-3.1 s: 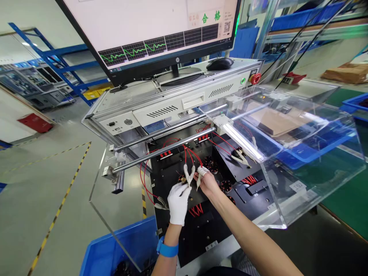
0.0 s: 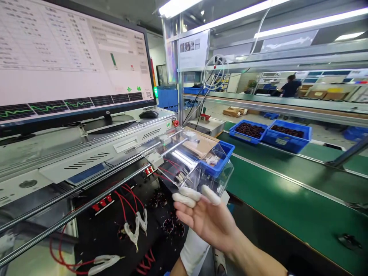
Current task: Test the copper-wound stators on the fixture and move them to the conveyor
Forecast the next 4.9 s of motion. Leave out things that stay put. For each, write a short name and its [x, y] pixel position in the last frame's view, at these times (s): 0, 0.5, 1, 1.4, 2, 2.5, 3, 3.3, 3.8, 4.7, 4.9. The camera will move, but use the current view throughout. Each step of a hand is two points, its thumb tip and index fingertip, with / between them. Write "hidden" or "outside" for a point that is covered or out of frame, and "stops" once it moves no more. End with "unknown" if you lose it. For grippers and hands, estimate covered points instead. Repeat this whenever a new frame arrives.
clear acrylic sliding cover: [193, 161] [151, 185] [119, 229] stops
white test clip on red lead: [180, 185] [180, 185] [180, 185] [172, 183] [180, 201] stops
white test clip on red lead: [185, 179] [185, 179] [182, 179] [188, 170] [194, 166] [194, 166] [191, 168] [187, 168] [187, 172] [184, 177] [184, 177]
copper-wound stator: hidden hidden hidden hidden [190, 228] [183, 175] stops
right hand: [205, 185]/[185, 190] [194, 160]/[196, 158] [183, 173]/[181, 165] [188, 167]/[186, 160] [228, 191]/[226, 192] [211, 178]/[205, 173] [190, 167]/[187, 163] [183, 165]/[181, 162] [181, 165]/[181, 164] [190, 166]/[189, 159] [193, 168]/[189, 163]

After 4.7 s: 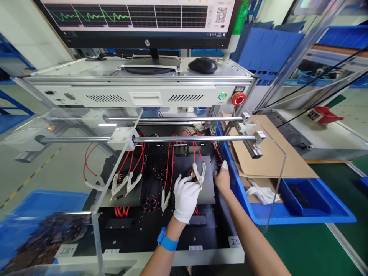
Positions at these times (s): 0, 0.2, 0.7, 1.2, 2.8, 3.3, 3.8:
clear acrylic sliding cover: [57, 192] [57, 192] [57, 192] [57, 192] [57, 192] [178, 190] [216, 202]
white test clip on red lead: [96, 185] [96, 185] [96, 185] [96, 185] [96, 185] [96, 185] [100, 168]
white test clip on red lead: [165, 201] [165, 201] [165, 201] [164, 198] [185, 182] stops
white test clip on red lead: [220, 170] [221, 172] [214, 174] [212, 176] stops
left hand: [200, 187]/[203, 187] [199, 187]/[203, 187] [199, 188]/[203, 187] [173, 197]/[170, 193] unknown
right hand: [218, 171]/[225, 161] [220, 176]/[220, 166] [215, 162]/[220, 154] [208, 172]/[210, 162] [260, 174]/[243, 166] unknown

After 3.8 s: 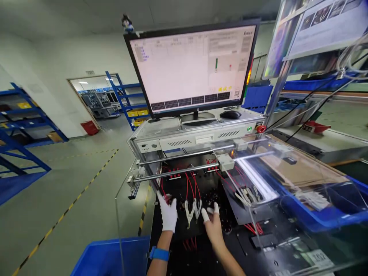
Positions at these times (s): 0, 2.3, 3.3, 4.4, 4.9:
white test clip on red lead: [167, 199] hidden [157, 223] stops
white test clip on red lead: [189, 212] [189, 212] [189, 212] [196, 202] [195, 202]
left hand: [172, 199]/[158, 193] [181, 213]/[183, 209] [174, 214]/[175, 210] [189, 215]/[192, 215] [189, 215]/[192, 214]
right hand: [202, 210]/[211, 200] outside [204, 208]/[204, 210] [196, 194]/[200, 188] [195, 197]/[201, 188]

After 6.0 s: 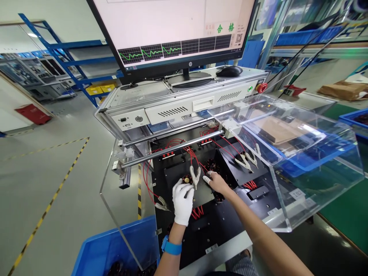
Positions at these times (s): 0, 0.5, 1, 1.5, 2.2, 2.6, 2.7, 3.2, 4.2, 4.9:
white test clip on red lead: [163, 205] [163, 205] [163, 205] [163, 205] [168, 203] [173, 195] [174, 194] [174, 193] [168, 193] [168, 193]
white test clip on red lead: [208, 178] [210, 180] [211, 171] [204, 171] hidden hidden hidden hidden [199, 184] [199, 184]
left hand: [191, 189]/[193, 187] [191, 188]/[193, 186] [191, 188]/[193, 186] [191, 188]/[193, 186] [168, 199]/[167, 194] [171, 188]/[165, 189] [171, 188]/[166, 189] [170, 188]/[166, 189] [192, 187]/[188, 173] [192, 188]/[187, 172]
right hand: [204, 177]/[206, 178] [204, 180]/[207, 180] [206, 167]/[206, 165] [202, 161]/[204, 156] [192, 180]/[186, 179] [193, 175]/[190, 174] [192, 176]/[190, 175] [190, 178]/[191, 177] [192, 172]/[190, 170] [191, 173]/[191, 176]

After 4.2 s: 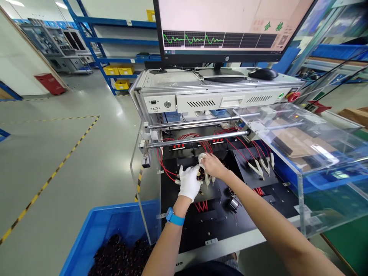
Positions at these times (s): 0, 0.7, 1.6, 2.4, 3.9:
left hand: [202, 180]/[202, 166] [203, 181]/[201, 165] [203, 180]/[201, 166] [201, 182]/[198, 164] [200, 182]/[195, 160]
right hand: [205, 166]/[202, 164] [204, 167]/[203, 170] [205, 168]/[205, 172] [201, 166]/[201, 168] [204, 167]/[205, 172]

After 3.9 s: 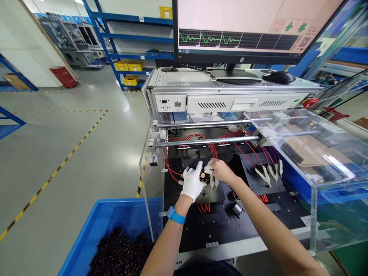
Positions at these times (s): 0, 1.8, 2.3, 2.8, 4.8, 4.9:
clear acrylic sliding cover: [316, 167] [316, 167] [250, 178] [182, 186] stops
white test clip on red lead: [274, 173] [274, 173] [274, 173] [274, 170] [294, 164] [294, 164]
left hand: [205, 183]/[201, 162] [207, 179]/[207, 174] unknown

